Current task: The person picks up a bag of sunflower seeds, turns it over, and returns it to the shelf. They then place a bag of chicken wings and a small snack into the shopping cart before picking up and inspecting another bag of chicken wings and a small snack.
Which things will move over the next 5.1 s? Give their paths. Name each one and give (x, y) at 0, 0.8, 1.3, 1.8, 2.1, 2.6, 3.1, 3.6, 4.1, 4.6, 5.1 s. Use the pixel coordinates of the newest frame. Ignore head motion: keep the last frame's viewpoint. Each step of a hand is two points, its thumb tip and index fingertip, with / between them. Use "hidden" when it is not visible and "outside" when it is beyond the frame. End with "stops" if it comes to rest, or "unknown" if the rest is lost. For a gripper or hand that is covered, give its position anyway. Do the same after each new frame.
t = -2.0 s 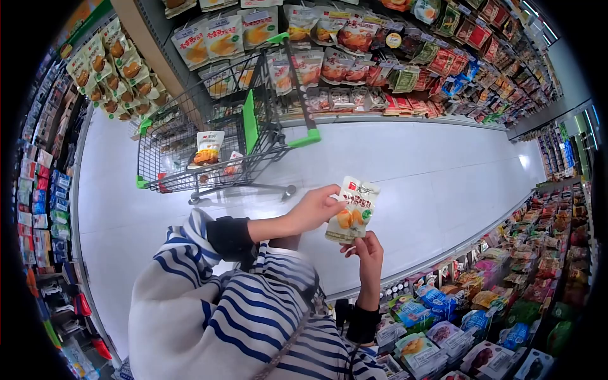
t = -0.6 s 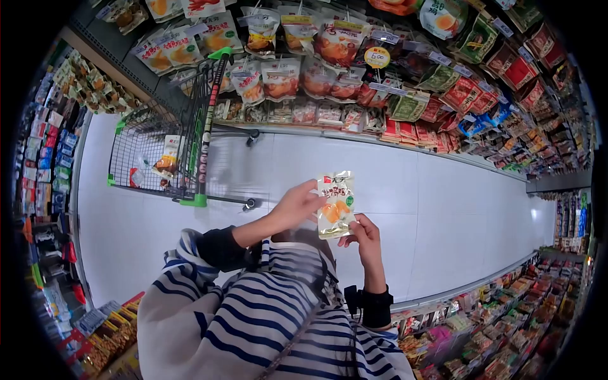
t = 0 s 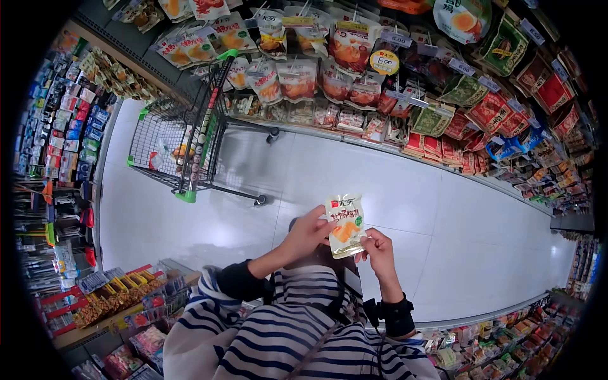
small pale chicken wing snack packet: (345, 226) (293, 161) (276, 129) (276, 113) (288, 98) (303, 127) (306, 135) (298, 117) (298, 114) (296, 115) hidden
left hand: (333, 224)/(334, 215) (277, 160)/(282, 157) (259, 132)/(264, 127) (262, 118)/(263, 116) (272, 105)/(271, 105) (273, 138)/(276, 139) (275, 155)/(278, 157) (270, 145)/(272, 146) (270, 140)/(272, 141) (271, 138)/(272, 139) (271, 134)/(271, 130)
right hand: (362, 237)/(357, 240) (314, 176)/(312, 175) (299, 136)/(299, 134) (300, 111)/(299, 110) (312, 97)/(310, 98) (315, 127)/(316, 125) (315, 136)/(316, 134) (305, 119)/(307, 118) (302, 114)/(304, 113) (304, 118)/(304, 119) (281, 128)/(280, 130)

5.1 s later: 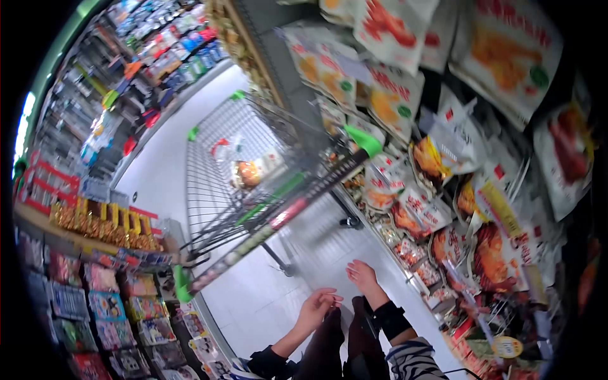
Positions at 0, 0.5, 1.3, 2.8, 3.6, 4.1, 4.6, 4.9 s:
left hand: (330, 299)/(334, 291) (241, 358)/(243, 344) (119, 337)/(124, 329) (119, 171)/(125, 169) (155, 134)/(162, 134) (211, 140)/(214, 138) (242, 162)/(242, 159) (239, 161)/(241, 161)
right hand: (355, 263)/(353, 260) (320, 331)/(316, 327) (151, 340)/(153, 337) (137, 197)/(140, 195) (171, 171)/(174, 170) (192, 174)/(194, 173) (213, 180)/(215, 178) (215, 175)/(215, 174)

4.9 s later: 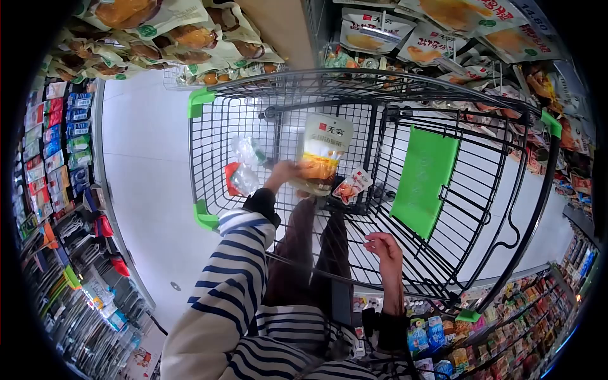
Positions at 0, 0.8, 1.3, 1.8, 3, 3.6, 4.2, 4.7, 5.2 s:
white and yellow chicken wing bag: (322, 155) (276, 142) (274, 136) (269, 144) stops
small vacuum-packed brown egg snack: (304, 194) (304, 194) (304, 194) (313, 194) (390, 292) outside outside outside outside
left hand: (305, 173)/(299, 169) (250, 158)/(243, 155) (280, 157)/(278, 147) (307, 193)/(309, 189) (376, 314)/(404, 304) outside outside outside outside
right hand: (378, 239)/(372, 236) (366, 231)/(361, 228) (369, 232)/(363, 230) (380, 239)/(374, 236) (404, 296)/(403, 283) outside outside outside outside

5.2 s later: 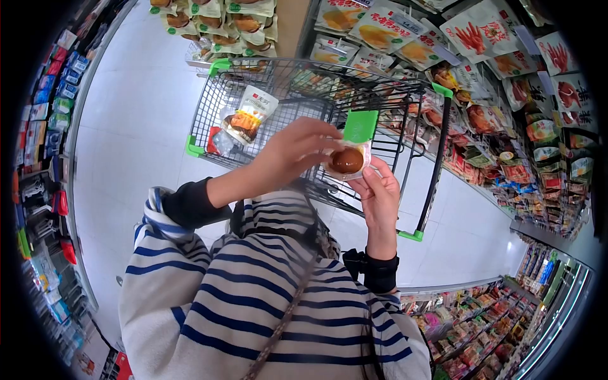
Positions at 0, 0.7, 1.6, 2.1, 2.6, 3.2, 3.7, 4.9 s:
small vacuum-packed brown egg snack: (348, 161) (359, 157) (350, 164) (354, 169) (365, 160) (360, 169) (351, 184) (277, 229)
left hand: (328, 164)/(341, 146) (334, 165)/(342, 153) (340, 149)/(345, 144) (378, 157)/(387, 148) (348, 151)/(352, 140) (348, 158)/(351, 150) (338, 171)/(342, 159) (282, 227)/(280, 206)
right hand: (367, 169)/(365, 154) (362, 173)/(366, 159) (358, 176)/(366, 163) (350, 180)/(356, 154) (378, 161)/(378, 149) (382, 165)/(379, 161) (374, 178)/(372, 175) (303, 207)/(301, 203)

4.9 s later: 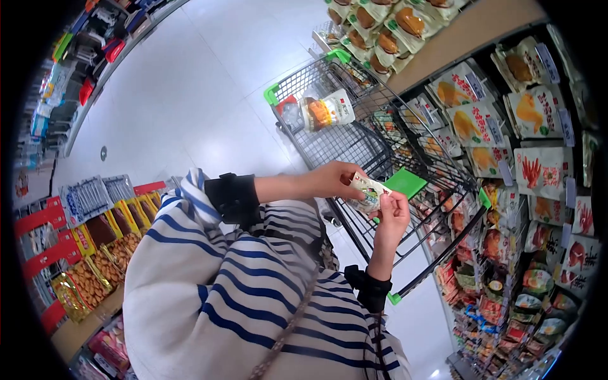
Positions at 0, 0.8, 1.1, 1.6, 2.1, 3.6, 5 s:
wire shopping cart with green trim: (378, 161) (378, 161) (378, 161) (378, 161) (376, 167) (342, 133) (339, 140)
small vacuum-packed brown egg snack: (368, 193) (256, 228) (266, 226) (333, 197) (339, 192) (281, 142) (427, 315)
left hand: (361, 198)/(366, 183) (252, 235)/(259, 225) (265, 233)/(270, 222) (335, 205)/(332, 191) (344, 198)/(336, 182) (285, 145)/(280, 136) (425, 319)/(428, 308)
right hand: (387, 195)/(385, 192) (269, 229)/(272, 224) (303, 240)/(304, 231) (404, 286)/(418, 284) (405, 292)/(422, 287) (370, 262)/(387, 250) (430, 322)/(433, 317)

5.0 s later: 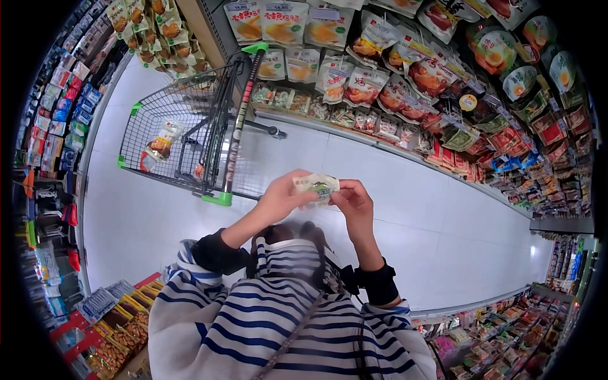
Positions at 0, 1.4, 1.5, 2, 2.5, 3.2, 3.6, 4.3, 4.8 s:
small vacuum-packed brown egg snack: (317, 189) (335, 86) (334, 82) (361, 64) (340, 105) (329, 122) (326, 117) hidden hidden
left hand: (316, 195)/(315, 181) (329, 89)/(324, 80) (329, 86)/(323, 75) (356, 76)/(359, 62) (343, 113)/(334, 105) (310, 152)/(306, 149) (297, 157)/(292, 154) (300, 149)/(295, 146) (308, 131)/(304, 128)
right hand: (334, 194)/(336, 185) (349, 89)/(351, 86) (348, 85)/(350, 81) (371, 70)/(364, 59) (347, 100)/(345, 99) (332, 123)/(334, 123) (323, 114)/(325, 114) (327, 114)/(329, 111) (321, 120)/(319, 122)

